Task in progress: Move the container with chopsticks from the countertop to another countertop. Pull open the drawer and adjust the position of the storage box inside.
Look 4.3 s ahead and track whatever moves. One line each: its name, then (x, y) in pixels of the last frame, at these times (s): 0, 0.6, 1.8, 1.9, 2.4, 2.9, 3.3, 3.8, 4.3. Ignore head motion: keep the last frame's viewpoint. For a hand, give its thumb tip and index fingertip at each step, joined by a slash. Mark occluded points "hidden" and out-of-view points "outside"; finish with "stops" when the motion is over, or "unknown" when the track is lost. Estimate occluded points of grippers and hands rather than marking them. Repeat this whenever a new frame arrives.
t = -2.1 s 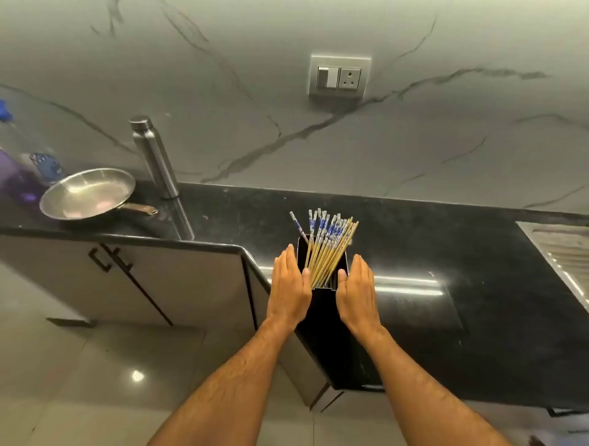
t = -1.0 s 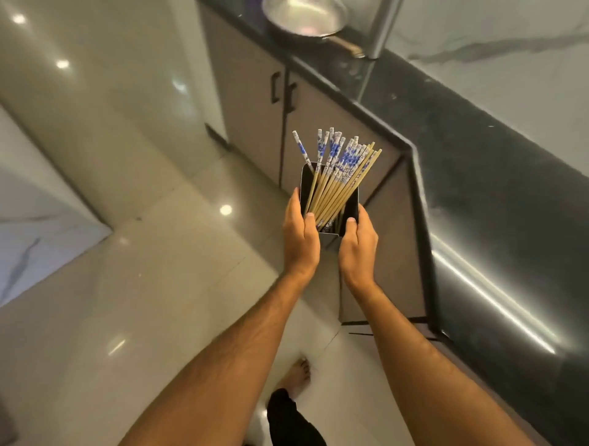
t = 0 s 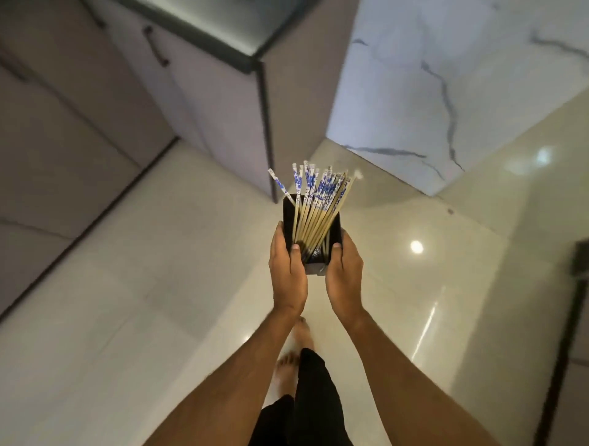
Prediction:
black chopstick container: (312, 238) (77, 239) outside outside outside outside stops
kitchen drawer with black handle: (14, 60) (14, 60) (14, 60) (14, 60) (14, 60) (14, 60) (14, 60) (14, 60) outside
bunch of blue-patterned wooden chopsticks: (316, 207) (41, 210) outside outside outside outside stops
left hand: (289, 246)/(279, 221) (39, 259)/(17, 245) outside outside outside outside outside outside outside
right hand: (334, 242)/(327, 223) (86, 222)/(74, 215) outside outside outside outside outside outside outside

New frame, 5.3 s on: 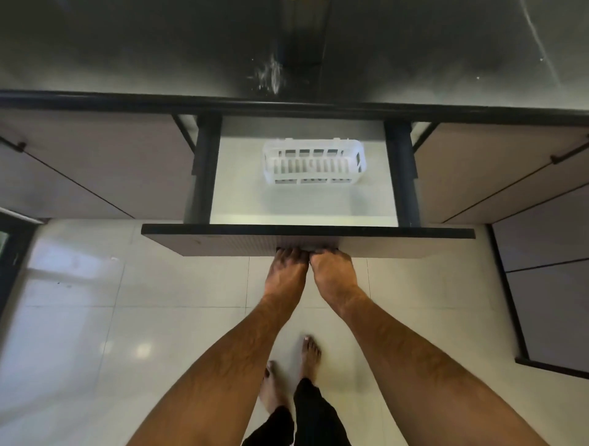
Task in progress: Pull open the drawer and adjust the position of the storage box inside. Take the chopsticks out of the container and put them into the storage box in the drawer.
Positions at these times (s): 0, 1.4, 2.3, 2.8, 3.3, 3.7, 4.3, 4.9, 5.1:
kitchen drawer with black handle: (306, 189) (307, 222) (313, 194) stops
white slotted storage box: (314, 162) (316, 235) (314, 215) (311, 225) (310, 229) (312, 224) stops
left hand: (302, 274)/(305, 245) (314, 352)/(315, 338) (264, 209)/(262, 208) (266, 205)/(268, 213) (266, 207)/(266, 213) (275, 173)/(256, 164) outside outside outside
right hand: (311, 266)/(310, 259) (315, 358)/(316, 342) (360, 210)/(367, 200) (356, 215)/(359, 215) (359, 217)/(361, 216) (364, 182)/(375, 174) (356, 1)/outside outside outside

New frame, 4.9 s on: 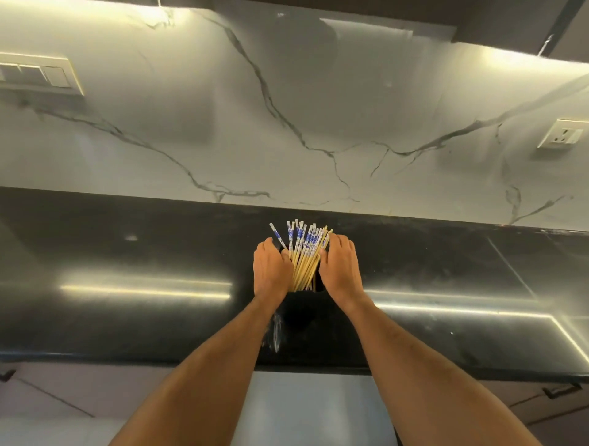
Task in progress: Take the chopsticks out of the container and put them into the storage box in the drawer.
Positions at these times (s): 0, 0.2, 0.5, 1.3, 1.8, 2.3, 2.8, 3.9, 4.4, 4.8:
bunch of blue-patterned wooden chopsticks: (305, 255) (305, 255) (305, 256) (304, 255) (306, 240) (318, 199) (317, 267) (318, 285) (326, 311) (321, 312)
left hand: (281, 248)/(274, 241) (282, 242)/(280, 240) (288, 239)/(286, 243) (297, 238)/(296, 238) (293, 219)/(295, 219) (299, 190)/(309, 192) (312, 227)/(319, 229) (334, 241)/(337, 253) (351, 278)/(354, 292) (345, 279)/(348, 291)
right hand: (324, 248)/(327, 237) (326, 245)/(337, 236) (318, 243)/(319, 243) (319, 242)/(315, 241) (320, 226)/(322, 224) (336, 181)/(336, 180) (317, 241)/(309, 231) (351, 268)/(342, 254) (359, 241)/(354, 252) (354, 245)/(351, 251)

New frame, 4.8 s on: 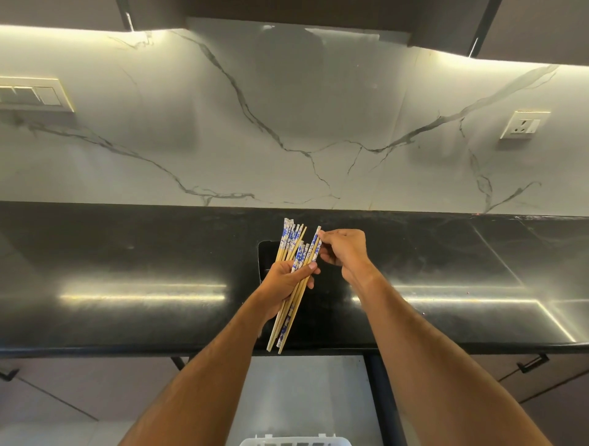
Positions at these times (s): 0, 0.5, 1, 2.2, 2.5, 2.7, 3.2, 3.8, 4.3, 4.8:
bunch of blue-patterned wooden chopsticks: (293, 294) (293, 293) (293, 287) (309, 320) (305, 329) (296, 329) (290, 318) (284, 341) (299, 384) outside
single blue-patterned wooden chopstick: (299, 285) (314, 268) (314, 216) hidden hidden hidden hidden hidden hidden hidden
left hand: (313, 264)/(317, 275) (316, 274)/(316, 286) (288, 251)/(298, 257) (332, 286)/(337, 297) (333, 292)/(334, 302) (326, 292)/(328, 300) (315, 318)/(310, 321) (318, 344)/(316, 337) (286, 396)/(284, 392) outside
right hand: (321, 234)/(319, 239) (352, 216)/(347, 214) (365, 220)/(360, 214) (306, 229)/(298, 254) (299, 242)/(294, 267) (297, 268)/(301, 278) (328, 292)/(326, 292) (320, 312)/(318, 304) (335, 389)/(332, 381) outside

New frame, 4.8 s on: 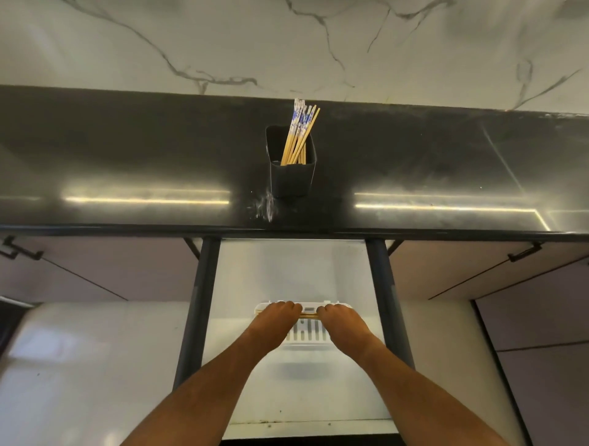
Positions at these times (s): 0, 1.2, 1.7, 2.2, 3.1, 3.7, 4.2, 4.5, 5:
left hand: (285, 320)/(294, 310) (285, 326)/(291, 310) (282, 328)/(286, 326) (279, 328)/(284, 325) (281, 325)/(285, 320) (280, 325)/(283, 323) (283, 319)/(286, 313) (249, 294)/(251, 303) (249, 301)/(258, 312)
right hand: (320, 321)/(318, 308) (321, 325)/(322, 316) (325, 326)/(326, 321) (332, 322)/(331, 329) (323, 326)/(322, 318) (324, 322)/(322, 312) (325, 317)/(326, 313) (355, 284)/(349, 296) (358, 289)/(348, 305)

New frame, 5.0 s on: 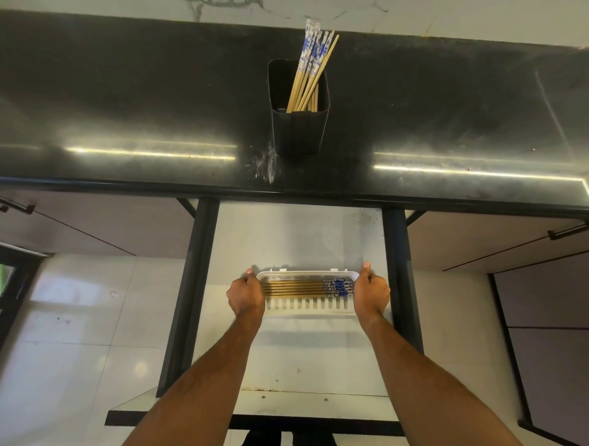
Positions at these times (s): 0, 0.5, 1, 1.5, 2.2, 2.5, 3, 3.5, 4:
bunch of blue-patterned wooden chopsticks: (309, 67) (309, 67) (309, 67) (309, 67) (305, 72) (303, 74) (303, 73) (308, 43) (335, 15)
left hand: (248, 269)/(257, 281) (260, 264)/(263, 272) (278, 204)/(271, 187) (302, 65)/(296, 65) (301, 47)/(302, 46) (299, 48)/(303, 42) (297, 48)/(296, 32) (317, 27)/(324, 40) (346, 12)/(353, 25)
right hand: (368, 263)/(356, 279) (352, 263)/(352, 269) (331, 213)/(344, 196) (322, 73)/(327, 66) (310, 35)/(313, 33) (304, 36)/(311, 29) (297, 37)/(305, 26) outside outside

